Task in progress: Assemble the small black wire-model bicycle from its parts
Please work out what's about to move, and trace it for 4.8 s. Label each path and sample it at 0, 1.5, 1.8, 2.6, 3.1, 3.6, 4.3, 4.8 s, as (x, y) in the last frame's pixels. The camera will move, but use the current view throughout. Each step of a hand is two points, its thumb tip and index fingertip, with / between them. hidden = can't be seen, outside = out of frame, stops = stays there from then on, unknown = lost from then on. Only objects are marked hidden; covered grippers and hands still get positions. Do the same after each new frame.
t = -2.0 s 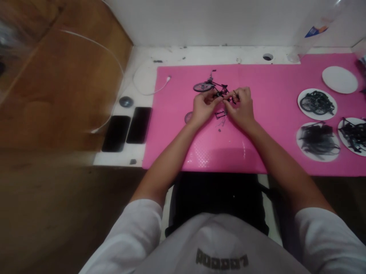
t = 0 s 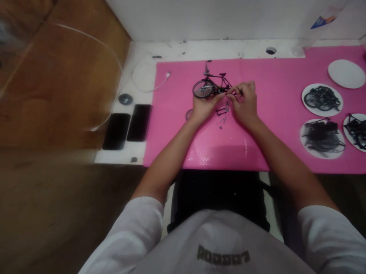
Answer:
black model bicycle: (212, 85) (212, 85) (211, 84) (212, 84) (210, 79) (214, 79) stops
small black screwdriver: (238, 92) (239, 95) (239, 95) (240, 94) (246, 85) (245, 86) (247, 87) (250, 83)
left hand: (228, 92)/(219, 88) (226, 91)/(218, 91) (228, 90)/(218, 91) (225, 90)/(218, 89) (220, 88)/(217, 82) (222, 92)/(218, 84) (219, 89)/(216, 79) (222, 89)/(218, 80)
right hand: (225, 94)/(230, 95) (228, 90)/(234, 100) (228, 90)/(231, 97) (227, 91)/(233, 98) (236, 86)/(237, 90) (225, 92)/(233, 89) (228, 91)/(235, 89) (232, 88)/(238, 88)

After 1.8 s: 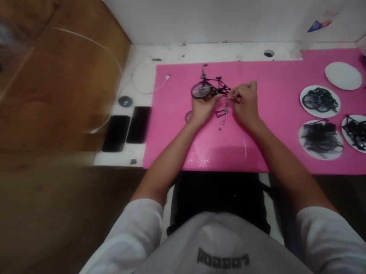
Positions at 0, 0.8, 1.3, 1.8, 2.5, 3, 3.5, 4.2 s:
black model bicycle: (210, 87) (211, 86) (209, 82) (213, 81) (211, 79) (214, 79) (217, 78) (222, 74)
small black screwdriver: (238, 97) (239, 96) (245, 87) (244, 88) (246, 89) (248, 86) (245, 86) (252, 84)
left hand: (226, 92)/(217, 93) (224, 93)/(217, 91) (219, 90)/(216, 85) (221, 94)/(217, 86) (218, 91)/(215, 82) (221, 91)/(217, 83) (221, 92)/(217, 82) (221, 94)/(213, 80)
right hand: (227, 93)/(230, 99) (226, 93)/(232, 100) (235, 88)/(236, 92) (224, 94)/(232, 91) (227, 93)/(234, 91) (230, 90)/(236, 90) (225, 94)/(237, 94) (231, 89)/(239, 89)

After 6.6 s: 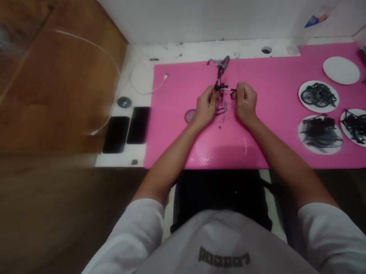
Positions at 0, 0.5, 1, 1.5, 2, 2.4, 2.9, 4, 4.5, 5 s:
right hand: (240, 84)/(232, 95) (241, 84)/(234, 98) (240, 84)/(233, 96) (240, 84)/(232, 95) (240, 84)/(234, 97) (239, 83)/(238, 98) (234, 84)/(235, 98) (231, 84)/(233, 94) (227, 88)/(229, 87) (236, 83)/(235, 98)

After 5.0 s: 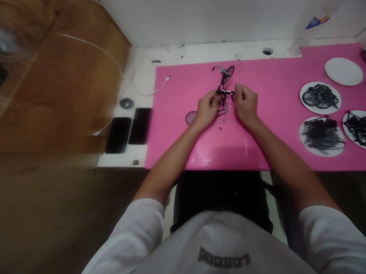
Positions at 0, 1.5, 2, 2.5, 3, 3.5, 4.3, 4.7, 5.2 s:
right hand: (236, 85)/(236, 99) (233, 87)/(233, 99) (228, 89)/(228, 94) (227, 91)/(226, 90) (231, 88)/(226, 90) (233, 88)/(233, 80) (232, 89)/(232, 86) (233, 89)/(231, 87) (235, 86)/(235, 83)

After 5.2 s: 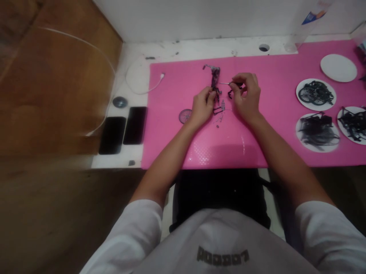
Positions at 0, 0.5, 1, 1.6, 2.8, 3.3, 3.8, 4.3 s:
small black screwdriver: (234, 84) (243, 86) (242, 83) stops
small silver bicycle part: (223, 104) (223, 104) (223, 104) (222, 104) (220, 93) (219, 95) (219, 96) hidden
right hand: (232, 83)/(231, 80) (235, 83)/(237, 83) (218, 108)/(221, 101) (217, 111)/(218, 100) (220, 91)/(222, 84) (218, 93)/(221, 92) (218, 93)/(224, 95) (220, 92)/(225, 89)

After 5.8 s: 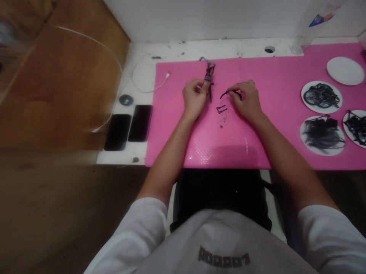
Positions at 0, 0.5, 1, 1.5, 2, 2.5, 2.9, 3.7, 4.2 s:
black model bicycle: (209, 78) (206, 76) (203, 76) (204, 76) (204, 77) (206, 78) (212, 79) (216, 80) (217, 81)
left hand: (210, 77)/(207, 86) (207, 77)/(204, 84) (205, 75)/(203, 85) (205, 79)/(202, 85) (206, 78)/(203, 84) (209, 82)/(209, 86) (216, 85)/(215, 89) (219, 88)/(218, 88) (221, 87)/(220, 90)
right hand: (229, 92)/(227, 92) (227, 94)/(227, 94) (227, 96)/(226, 96) (226, 96)/(225, 97) (226, 92)/(225, 92) (226, 93)/(223, 91) (226, 93)/(223, 93) (220, 96)/(220, 95) (221, 97)/(222, 95)

